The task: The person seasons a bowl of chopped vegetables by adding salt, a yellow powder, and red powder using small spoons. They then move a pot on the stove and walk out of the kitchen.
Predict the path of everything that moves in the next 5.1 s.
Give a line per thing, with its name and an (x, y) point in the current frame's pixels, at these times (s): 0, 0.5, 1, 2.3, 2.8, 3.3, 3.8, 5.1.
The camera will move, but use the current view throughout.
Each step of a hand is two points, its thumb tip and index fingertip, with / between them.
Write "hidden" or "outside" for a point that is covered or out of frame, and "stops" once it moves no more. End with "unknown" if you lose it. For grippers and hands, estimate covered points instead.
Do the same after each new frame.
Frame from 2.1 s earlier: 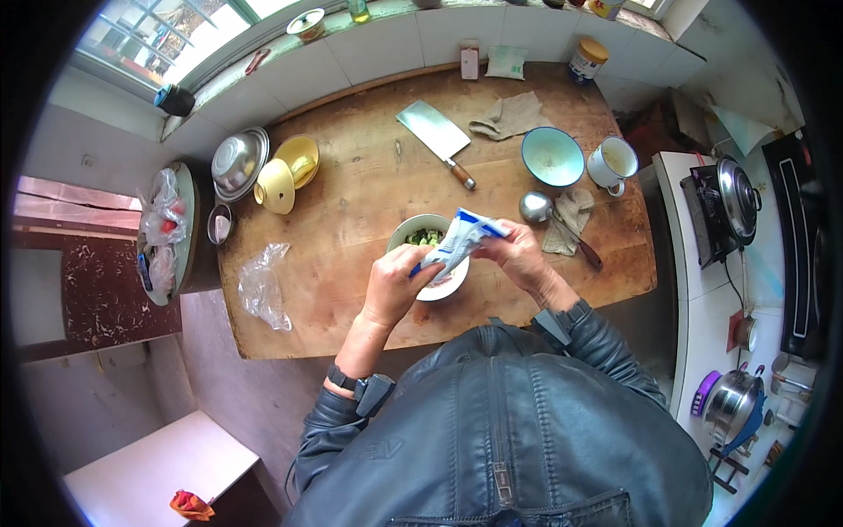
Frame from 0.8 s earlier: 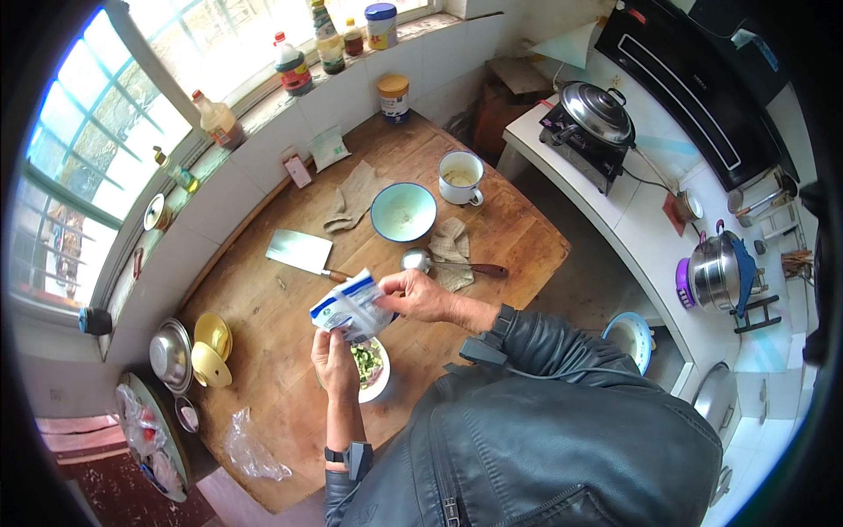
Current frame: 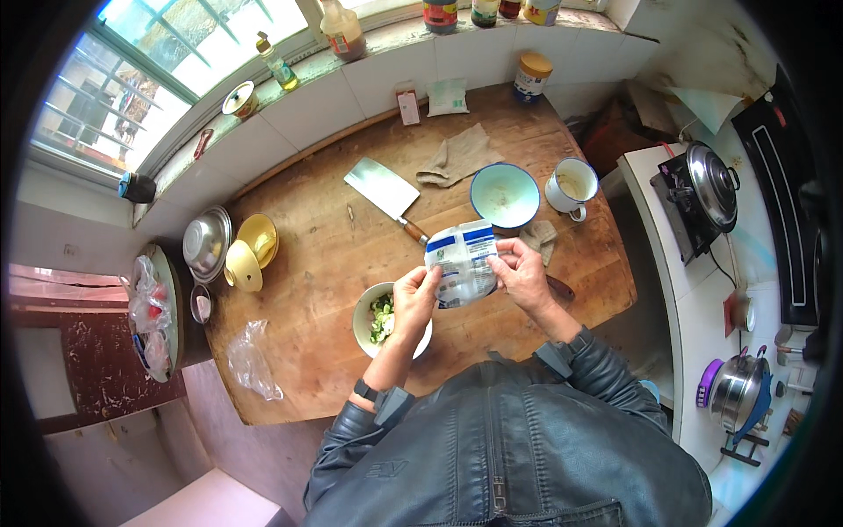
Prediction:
blue and white salt bag: (462, 263) (460, 220) (476, 141) (502, 99) (501, 110) (495, 114) (492, 110) (485, 84)
left hand: (437, 269)/(445, 276) (435, 234)/(440, 237) (416, 211)/(409, 202) (398, 298)/(403, 299) (401, 294)/(408, 296) (409, 284)/(415, 285) (409, 290)/(413, 289) (402, 303)/(405, 303)
right hand: (491, 256)/(492, 252) (489, 243)/(480, 225) (500, 135)/(500, 134) (526, 66)/(541, 52) (529, 122)/(524, 110) (509, 115)/(515, 109) (498, 126)/(497, 122) (476, 102)/(467, 86)

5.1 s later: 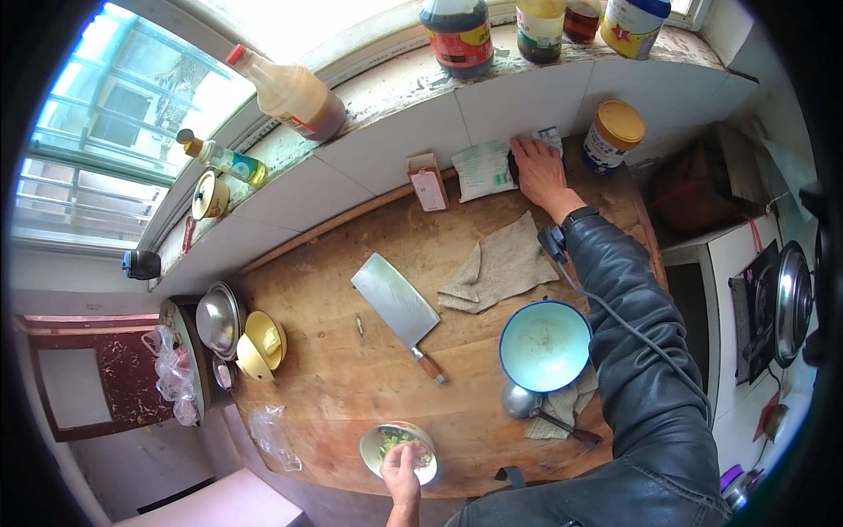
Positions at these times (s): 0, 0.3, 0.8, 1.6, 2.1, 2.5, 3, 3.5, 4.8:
canister with yellow rim: (611, 138) (611, 138) (611, 138) (559, 307) (489, 526) outside outside outside outside
round yellow lid: (620, 123) (620, 123) (620, 123) (620, 308) outside outside outside outside (512, 463)
left hand: (407, 447)/(412, 444) (407, 447)/(412, 444) (409, 444)/(415, 442) (469, 450)/(422, 414) outside/(479, 500) outside outside outside outside
right hand: (528, 170)/(516, 144) (538, 165)/(533, 149) (594, 126)/(619, 86) (585, 339)/(625, 239) outside/(518, 508) outside outside outside (519, 446)/(522, 442)

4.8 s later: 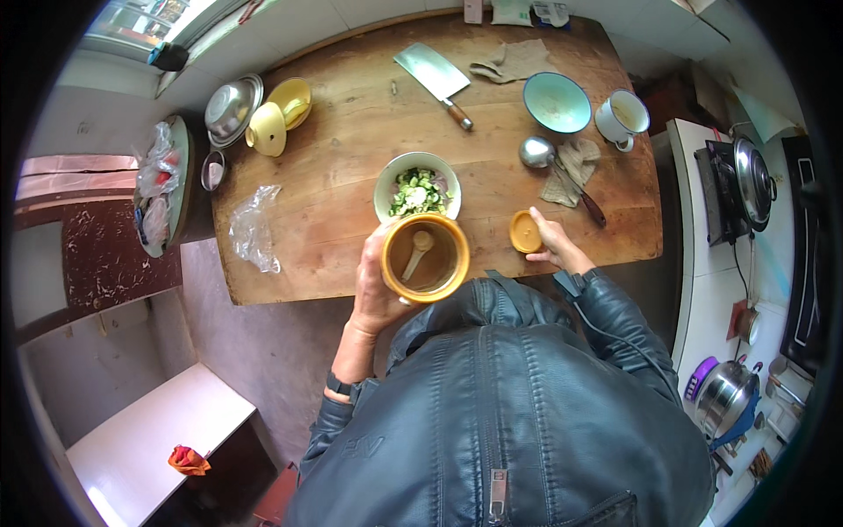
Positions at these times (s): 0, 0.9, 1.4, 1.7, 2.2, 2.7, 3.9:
canister with yellow rim: (424, 260) (349, 263) (337, 268) (340, 275) (349, 270) (360, 253) (395, 240)
small white spoon: (416, 254) (338, 263) hidden hidden hidden (360, 278) (411, 239)
left hand: (442, 283)/(397, 229) (353, 291)/(318, 239) (347, 298)/(323, 241) (346, 304)/(327, 248) (352, 300)/(332, 243) (359, 293)/(337, 227) (393, 278)/(366, 210)
right hand: (534, 209)/(530, 224) (387, 261)/(374, 252) (365, 294)/(353, 283) (355, 297)/(338, 291) (359, 289)/(340, 282) (384, 277)/(381, 268) (427, 248)/(417, 225)

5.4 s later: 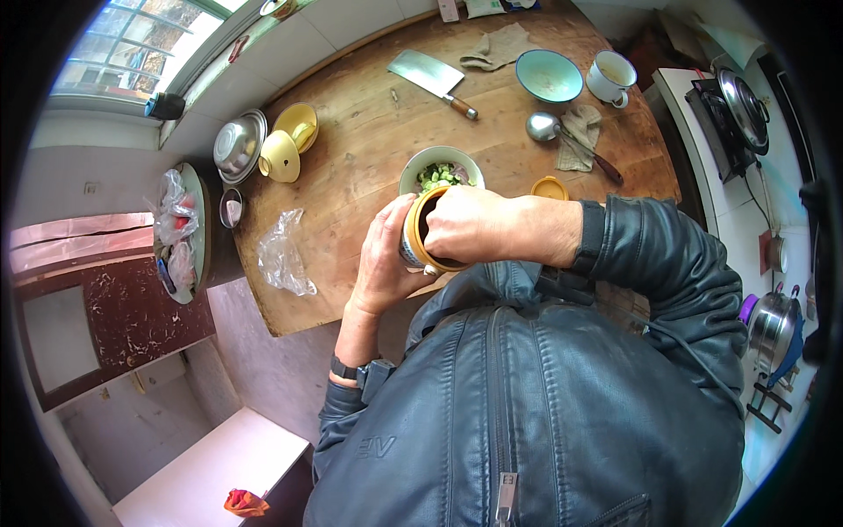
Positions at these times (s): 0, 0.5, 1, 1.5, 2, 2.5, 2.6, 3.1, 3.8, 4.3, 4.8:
canister with yellow rim: (423, 231) (416, 228) (411, 226) (395, 240) (376, 279) (376, 287) (374, 287) (377, 286) (380, 283) (405, 256) (414, 255)
small white spoon: hidden (427, 221) (431, 211) (437, 191) (460, 183) (459, 178) (457, 178) (456, 178) (455, 177) (411, 255) (417, 247)
left hand: (442, 262)/(413, 198) (431, 256)/(390, 202) (429, 259)/(382, 207) (415, 265)/(367, 226) (399, 298)/(348, 270) (400, 308)/(347, 279) (400, 308)/(347, 280) (401, 307)/(347, 278) (404, 303)/(351, 274) (422, 282)/(376, 243) (438, 275)/(388, 235)
right hand: (450, 248)/(446, 243) (444, 208)/(446, 206) (452, 203)/(453, 206) (463, 182)/(460, 183) (468, 180)/(469, 181) (467, 175)/(467, 179) (466, 174)/(466, 178) (466, 175)/(467, 177) (464, 173)/(465, 174) (426, 236)/(426, 236) (556, 211)/(572, 171)

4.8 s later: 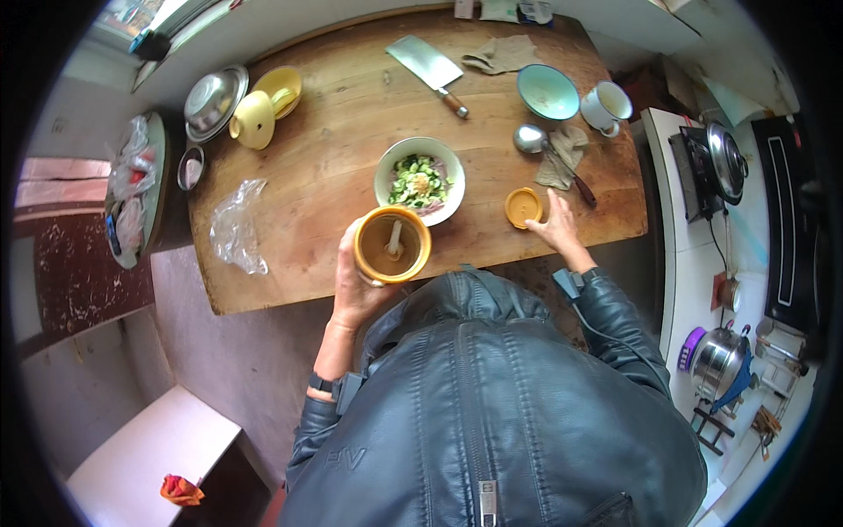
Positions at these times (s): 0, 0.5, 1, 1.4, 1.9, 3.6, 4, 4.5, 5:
canister with yellow rim: (391, 246) (417, 239) (439, 229) (459, 203) (477, 213) (586, 17) (577, 15) stops
round yellow lid: (523, 207) (518, 204) (526, 162) (487, 184) (494, 234) (596, 4) (585, 4) stops
small white spoon: (395, 238) (417, 238) (439, 231) hidden hidden hidden hidden hidden hidden
left hand: (412, 271)/(368, 221) (429, 269)/(396, 215) (446, 265)/(417, 202) (472, 242)/(445, 163) (488, 253)/(477, 159) (505, 181)/(488, 167) (503, 178)/(485, 162) (505, 171)/(493, 154) (494, 162)/(478, 150)
right hand: (528, 223)/(551, 187) (512, 228)/(515, 187) (539, 172)/(527, 142) (477, 212)/(504, 169) (494, 243)/(499, 164) (576, 16)/(600, 21) (568, 19)/(589, 21) outside outside

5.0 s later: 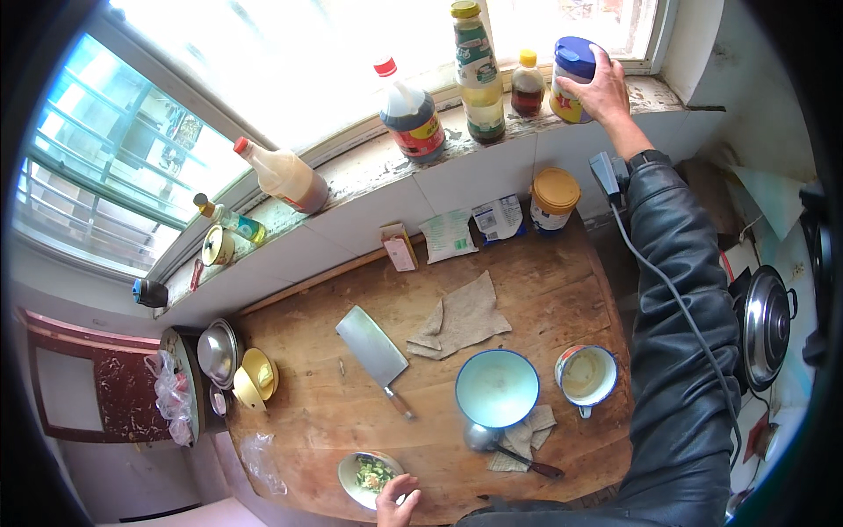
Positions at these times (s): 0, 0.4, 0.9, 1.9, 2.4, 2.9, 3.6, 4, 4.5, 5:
canister with blue flip lid: (574, 80) (588, 89) (490, 392) outside outside outside outside outside outside outside
left hand: (420, 487)/(410, 470) (424, 489)/(415, 474) (453, 474)/(397, 425) outside outside outside outside outside outside outside
right hand: (560, 77)/(596, 41) (575, 85)/(618, 61) (497, 430)/(522, 342) outside outside outside outside outside outside outside

